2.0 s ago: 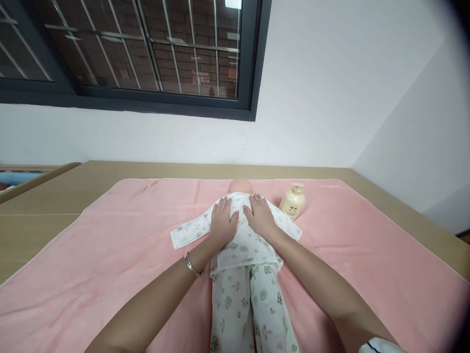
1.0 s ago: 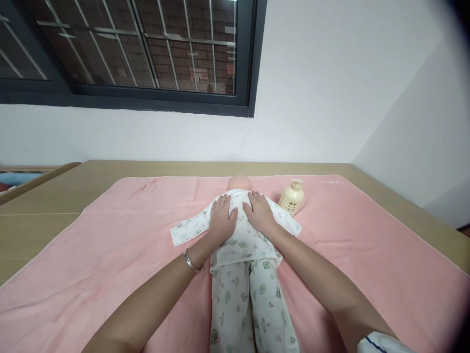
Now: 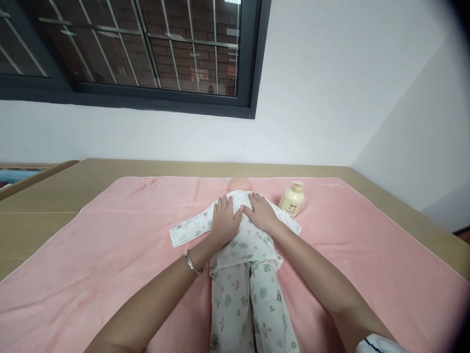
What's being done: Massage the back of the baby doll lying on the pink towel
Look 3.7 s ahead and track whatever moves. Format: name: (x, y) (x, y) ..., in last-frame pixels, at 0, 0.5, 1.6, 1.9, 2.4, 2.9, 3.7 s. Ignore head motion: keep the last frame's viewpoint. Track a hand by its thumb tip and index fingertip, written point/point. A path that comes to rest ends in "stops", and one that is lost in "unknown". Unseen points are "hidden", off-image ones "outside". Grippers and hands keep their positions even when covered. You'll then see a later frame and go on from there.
right hand: (243, 206)/(249, 195) (244, 204)/(248, 196) (244, 206)/(248, 196) (244, 206)/(247, 196) (243, 207)/(247, 194) (249, 201)/(246, 192) (239, 211)/(237, 196)

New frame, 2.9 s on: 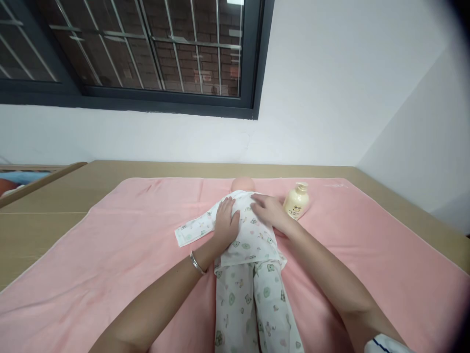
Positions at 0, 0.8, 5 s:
left hand: (237, 210)/(235, 199) (234, 209)/(232, 198) (275, 172)/(283, 177)
right hand: (252, 203)/(250, 193) (243, 212)/(241, 197) (305, 189)/(293, 187)

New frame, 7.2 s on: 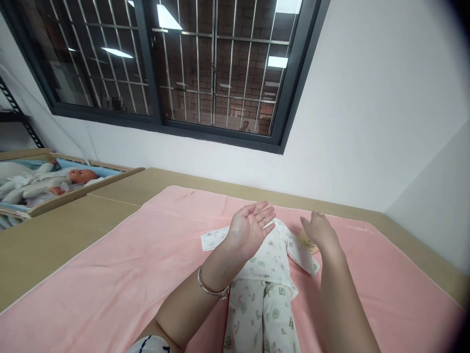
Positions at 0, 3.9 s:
left hand: (255, 206)/(267, 202) (254, 208)/(258, 209)
right hand: (305, 217)/(311, 215) (256, 239)/(250, 226)

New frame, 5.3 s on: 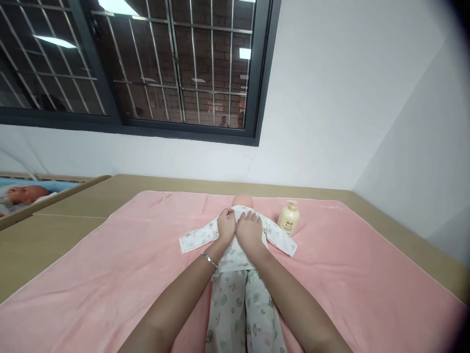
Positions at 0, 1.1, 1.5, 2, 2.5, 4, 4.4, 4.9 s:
left hand: (231, 214)/(234, 212) (235, 218)/(238, 212) (240, 222)/(241, 213) stops

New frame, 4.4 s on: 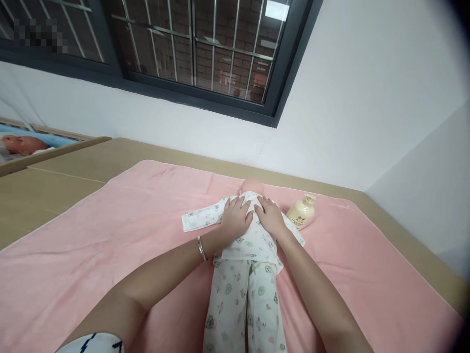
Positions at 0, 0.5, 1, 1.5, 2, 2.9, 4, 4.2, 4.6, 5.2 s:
right hand: (256, 206)/(257, 198) (256, 207)/(257, 199) (256, 207)/(257, 202) (254, 210)/(255, 211) (255, 207)/(257, 198) stops

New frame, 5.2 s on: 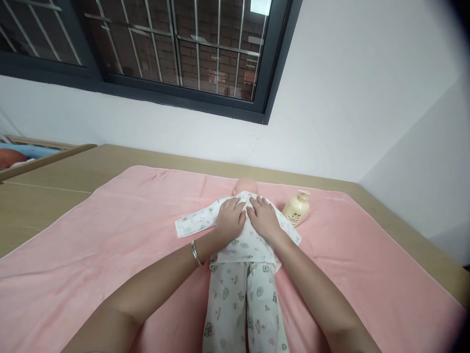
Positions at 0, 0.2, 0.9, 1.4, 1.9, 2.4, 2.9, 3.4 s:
left hand: (241, 211)/(245, 204) (241, 212)/(243, 201) (241, 210)/(237, 193) (241, 211)/(238, 194) (241, 211)/(240, 197) (256, 225)/(256, 200) (268, 173)/(280, 178) (273, 177)/(283, 182)
right hand: (248, 208)/(249, 198) (248, 212)/(250, 200) (244, 207)/(242, 199) (247, 206)/(245, 193) (245, 207)/(241, 199) (254, 207)/(249, 201) (307, 191)/(297, 179) (301, 194)/(298, 186)

